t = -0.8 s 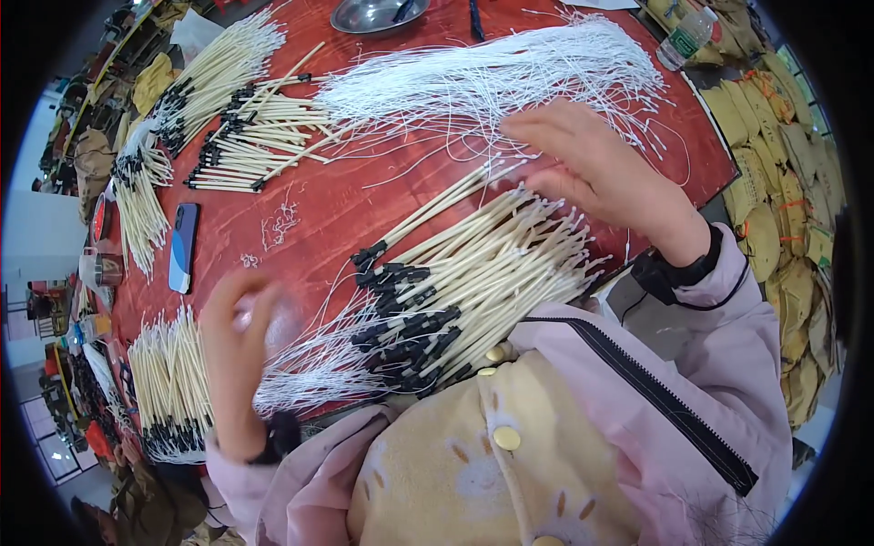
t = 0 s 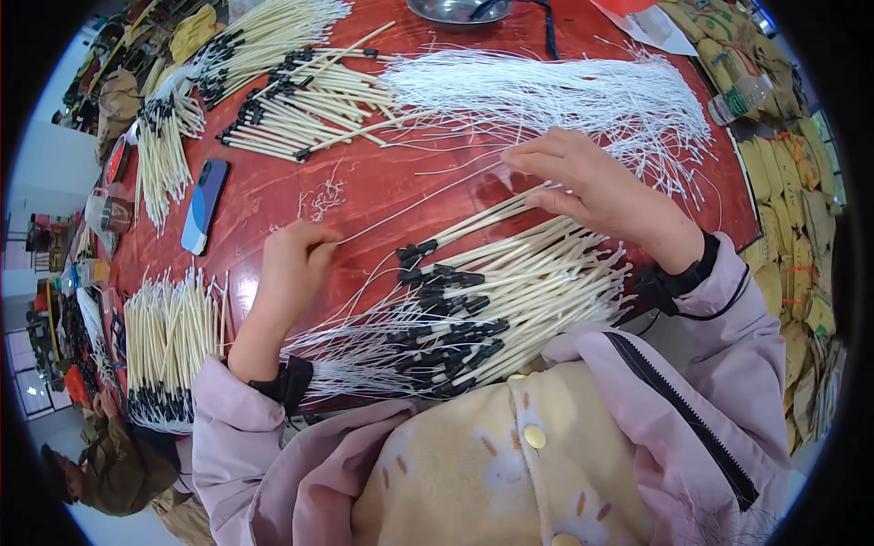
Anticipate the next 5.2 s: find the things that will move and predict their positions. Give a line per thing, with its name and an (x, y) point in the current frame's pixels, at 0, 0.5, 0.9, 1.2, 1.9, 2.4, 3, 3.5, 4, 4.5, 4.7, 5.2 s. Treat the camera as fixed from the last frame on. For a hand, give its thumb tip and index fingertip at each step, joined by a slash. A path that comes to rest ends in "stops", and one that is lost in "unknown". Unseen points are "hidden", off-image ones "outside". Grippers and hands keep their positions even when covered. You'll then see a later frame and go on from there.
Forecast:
cream tube with black tip: (366, 130) (366, 130) (366, 130) (348, 139) (247, 309) (256, 299) (367, 220) (378, 223) (347, 247) (332, 252) (322, 259) (303, 266)
white string: (423, 199) (385, 223) (390, 216) (412, 209) (381, 218) (380, 219) (450, 200) (450, 195) (438, 184) (424, 198) (411, 208) (396, 218)
left hand: (329, 248)/(334, 243) (302, 271)/(304, 263) (309, 213)/(298, 213) (395, 120)/(399, 116) (264, 295)/(265, 282) (275, 287)/(278, 272) (423, 213)/(424, 200) (369, 235)/(361, 211) (404, 221)/(399, 208) (399, 213)/(393, 205) (388, 221)/(380, 213) (367, 232)/(357, 224)
right hand: (534, 204)/(510, 160) (492, 226)/(473, 165) (496, 239)/(482, 171) (496, 245)/(484, 176) (492, 239)/(490, 175) (488, 243)/(485, 172) (474, 247)/(450, 175) (469, 193)/(440, 166) (496, 187)/(467, 159) (475, 212)/(446, 173) (471, 243)/(442, 183) (477, 268)/(442, 189)

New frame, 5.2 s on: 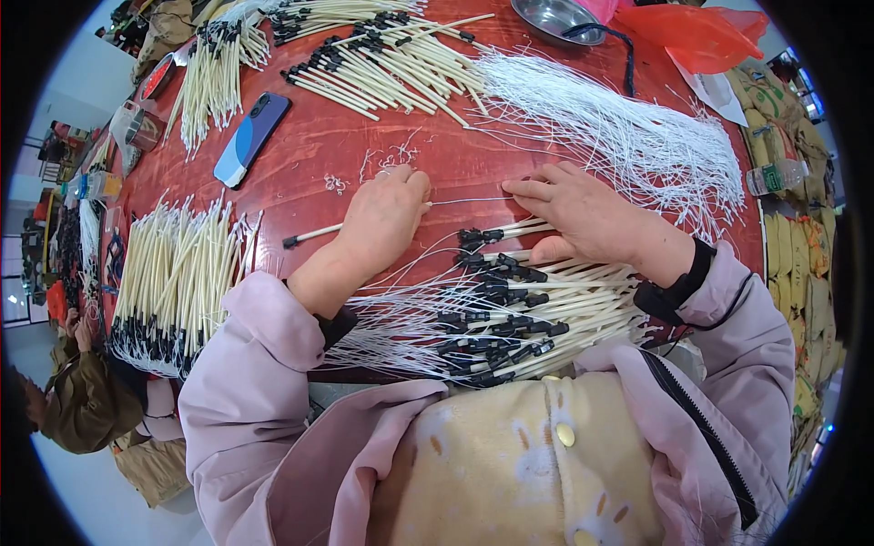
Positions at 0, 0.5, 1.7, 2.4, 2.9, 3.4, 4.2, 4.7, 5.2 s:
cream tube with black tip: (352, 224) (412, 199) (406, 234) (407, 253) (424, 258) (415, 269) (439, 264) (422, 251) (494, 169)
white string: (464, 201) (515, 185) hidden (531, 239) hidden hidden hidden hidden (245, 263)
left hand: (428, 207)/(420, 196) (486, 187)/(481, 179) (510, 220)/(507, 214) (512, 244)/(525, 227) (520, 254)/(540, 209) (517, 263)/(510, 204) (321, 304)/(315, 296) (302, 292)/(298, 286) (120, 338)/(123, 334)
right hand: (533, 268)/(514, 185) (532, 239)/(523, 170) (533, 218)/(526, 207) (536, 250)/(538, 241) (542, 253)/(549, 245) (539, 254)/(543, 243) (565, 238)/(564, 247) (548, 227)/(552, 224) (647, 184)/(652, 172)

